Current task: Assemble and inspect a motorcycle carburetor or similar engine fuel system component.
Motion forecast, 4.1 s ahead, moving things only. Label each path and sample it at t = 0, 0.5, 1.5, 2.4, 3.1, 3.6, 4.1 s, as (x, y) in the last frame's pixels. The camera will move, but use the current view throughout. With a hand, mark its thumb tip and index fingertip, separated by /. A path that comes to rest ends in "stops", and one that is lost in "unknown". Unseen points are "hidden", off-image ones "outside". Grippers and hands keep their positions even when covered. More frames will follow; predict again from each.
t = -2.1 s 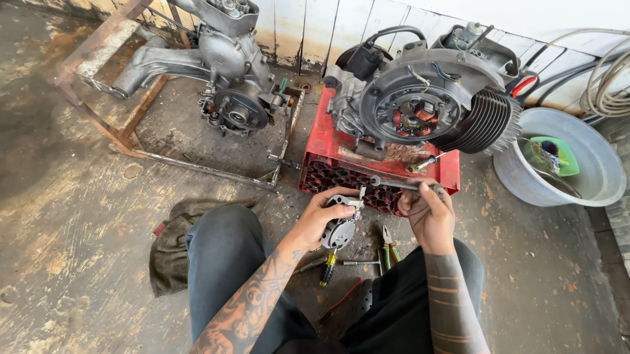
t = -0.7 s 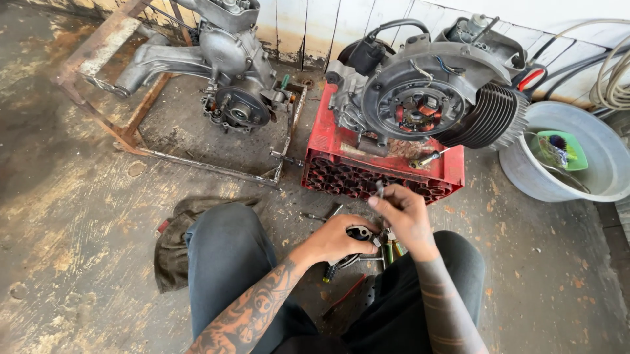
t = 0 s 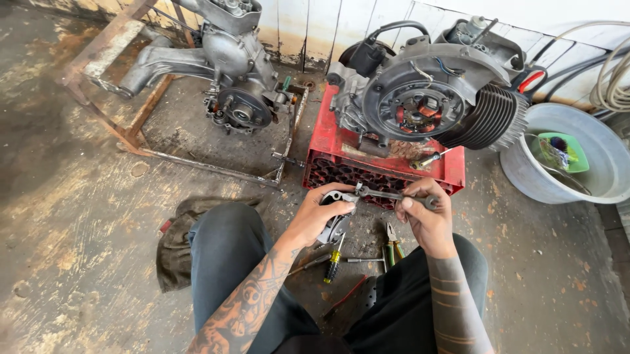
silver metal engine component with round plate: (335, 216) (338, 218) (351, 235) (330, 212) (361, 242) (334, 213) (341, 214)
steel open-ended wrench: (394, 196) (391, 196) (387, 200) (381, 195) (373, 198) (387, 191) (365, 222)
left hand: (351, 210)/(353, 191) (355, 212)/(357, 194) (363, 241)/(368, 220) (348, 205)/(346, 189) (374, 254)/(377, 236) (356, 218)/(355, 194) (357, 224)/(356, 204)
right hand: (404, 200)/(408, 193) (396, 202)/(395, 195) (377, 202)/(384, 202) (391, 195)/(381, 181) (363, 203)/(372, 211) (401, 190)/(391, 186) (359, 230)/(353, 219)

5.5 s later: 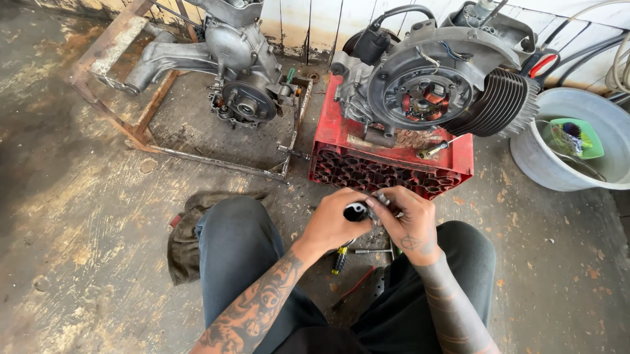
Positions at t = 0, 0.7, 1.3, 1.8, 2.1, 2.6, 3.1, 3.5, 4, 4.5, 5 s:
silver metal engine component with round plate: (355, 211) (338, 202) (342, 216) (343, 220) (341, 213) (365, 229) (344, 208) (342, 203) (364, 227) (347, 210) (338, 213)
steel open-ended wrench: (381, 200) (403, 189) (397, 181) (397, 184) (396, 196) (393, 195) (400, 178) (392, 202) (407, 188) (405, 185) (394, 189)
left hand: (373, 223)/(370, 201) (356, 197)/(356, 181) (346, 194)/(361, 184) (348, 196)/(362, 186) (354, 203)/(362, 189) (376, 242)/(381, 221) (363, 217)/(365, 193) (360, 213)/(363, 193) (374, 241)/(383, 219) (364, 222)/(368, 199) (353, 204)/(356, 185)
right hand: (370, 201)/(375, 196) (401, 190)/(407, 186) (415, 178)/(409, 177) (414, 181)/(407, 180) (393, 198)/(394, 192) (387, 182)/(387, 190) (418, 176)/(402, 166) (391, 207)/(385, 195) (404, 176)/(405, 185) (411, 180)/(414, 173) (397, 196)/(398, 187)

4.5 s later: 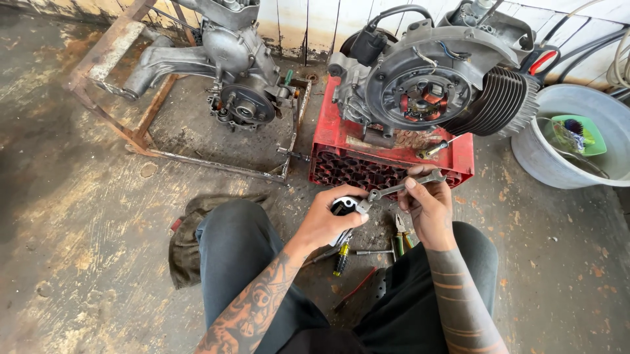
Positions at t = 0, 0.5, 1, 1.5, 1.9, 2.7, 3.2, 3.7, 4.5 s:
silver metal engine component with round plate: (345, 211) (336, 214) (352, 216) (356, 222) (338, 209) (355, 216) (340, 217) stops
steel open-ended wrench: (404, 185) (392, 190) (371, 219) (407, 193) (397, 185) (400, 189) (411, 182) (392, 187) (397, 192)
left hand: (362, 223)/(366, 200) (351, 205)/(354, 186) (374, 229)/(372, 208) (370, 237)/(376, 216) (357, 209)/(358, 190) (369, 232)/(371, 213) (350, 198)/(354, 188) (338, 192)/(349, 185) (350, 200)/(352, 193)
right hand: (409, 180)/(413, 172) (395, 197)/(397, 188) (362, 218)/(369, 211) (402, 181)/(406, 185) (399, 189)/(398, 179) (400, 178)/(400, 183) (418, 184)/(419, 178) (398, 194)/(400, 187) (394, 200)/(397, 192)

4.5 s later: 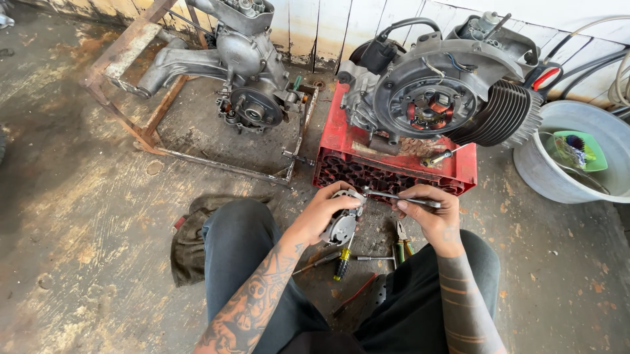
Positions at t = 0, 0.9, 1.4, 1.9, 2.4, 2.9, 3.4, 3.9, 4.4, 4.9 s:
silver metal engine component with round plate: (343, 218) (347, 209) (347, 202) (343, 217) (338, 218) (340, 224) (343, 219) (365, 235) stops
steel open-ended wrench: (402, 198) (403, 198) (389, 211) (411, 196) (402, 193) (398, 194) (394, 197) (398, 206) (396, 207) (395, 202)
left hand: (356, 203)/(357, 197) (364, 221)/(363, 197) (360, 210)/(356, 194) (349, 193)/(357, 190) (340, 189)/(356, 186) (343, 194)/(362, 192) (357, 205)/(358, 200) (374, 253)/(377, 229) (376, 256)/(379, 233) (374, 250)/(377, 229)
right hand: (399, 205)/(402, 198) (412, 192)/(412, 196) (383, 219)/(379, 208) (424, 204)/(422, 196) (415, 199)/(413, 195) (413, 199)/(410, 193) (397, 204)/(398, 198) (391, 205)/(392, 203) (392, 196)/(391, 205) (394, 189)/(391, 198)

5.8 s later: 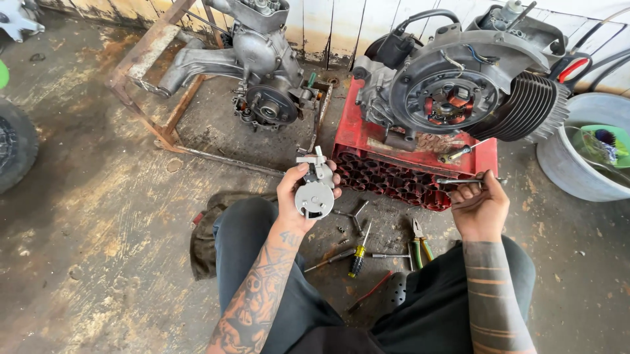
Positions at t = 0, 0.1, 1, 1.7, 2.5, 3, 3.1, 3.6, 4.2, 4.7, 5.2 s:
silver metal engine component with round plate: (315, 190) (315, 194) (320, 172) (299, 167) (292, 174) (314, 189) (319, 190) (329, 212) (336, 225) stops
steel open-ended wrench: (468, 181) (466, 183) hidden hidden hidden (374, 192) (384, 183) (410, 177) (398, 198) (396, 203) (395, 208)
small metal adjuster screw: (344, 242) (344, 242) (344, 242) (344, 242) hidden hidden hidden (385, 175) (368, 202) (367, 206) (367, 207)
left hand: (302, 166)/(319, 158) (304, 170)/(318, 161) (309, 149)/(317, 151) (293, 146)/(292, 147) (291, 164)/(279, 163) (312, 175)/(308, 172) (318, 181)/(317, 173) (322, 206)/(344, 188) (326, 224)/(352, 201) (325, 227)/(350, 204) (326, 230)/(353, 206)
right hand: (494, 170)/(484, 180) (488, 175)/(478, 184) (386, 196)/(396, 205) (347, 247)/(354, 242) (345, 245)/(346, 232) (361, 200)/(365, 193) (370, 192)/(373, 185) (377, 187)/(387, 179) (369, 208)/(369, 199) (369, 214)/(369, 203) (368, 213)/(368, 205)

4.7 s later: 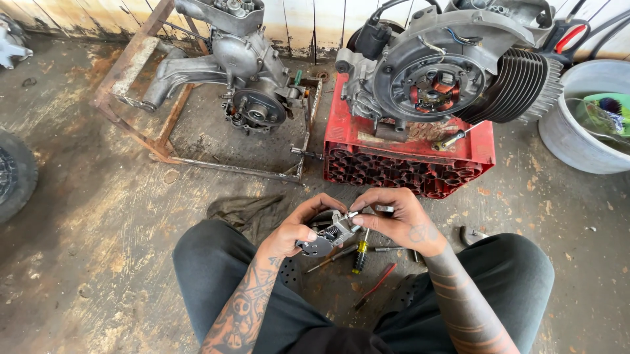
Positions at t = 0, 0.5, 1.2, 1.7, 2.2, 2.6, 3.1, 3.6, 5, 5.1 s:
silver metal engine component with round plate: (325, 236) (326, 238) (323, 236) (326, 233) (329, 230) (321, 216) (342, 232) (323, 209) (330, 209) (330, 209)
steel open-ended wrench: (382, 208) (380, 215) (378, 217) (383, 209) (376, 209) (371, 205) (392, 202) (431, 191) (384, 185) (384, 184)
small metal adjuster screw: (351, 214) (351, 217) (348, 217) (351, 212) (352, 213) (342, 189) (364, 202) (332, 176) (345, 184) (345, 183)
left hand: (313, 238)/(338, 211) (313, 242)/(341, 214) (328, 225)/(341, 211) (333, 218)/(342, 209) (340, 216)/(343, 206) (318, 190)/(328, 188) (329, 193)/(363, 207) (310, 187)/(331, 185) (339, 197)/(338, 188) (339, 198)/(339, 189)
right hand: (355, 222)/(354, 211) (353, 223)/(352, 214) (349, 221)/(351, 214) (352, 214)/(354, 210) (352, 201)/(361, 215) (346, 203)/(342, 189) (363, 210)/(362, 198) (426, 177)/(411, 179) (391, 193)/(389, 185) (390, 193)/(388, 185)

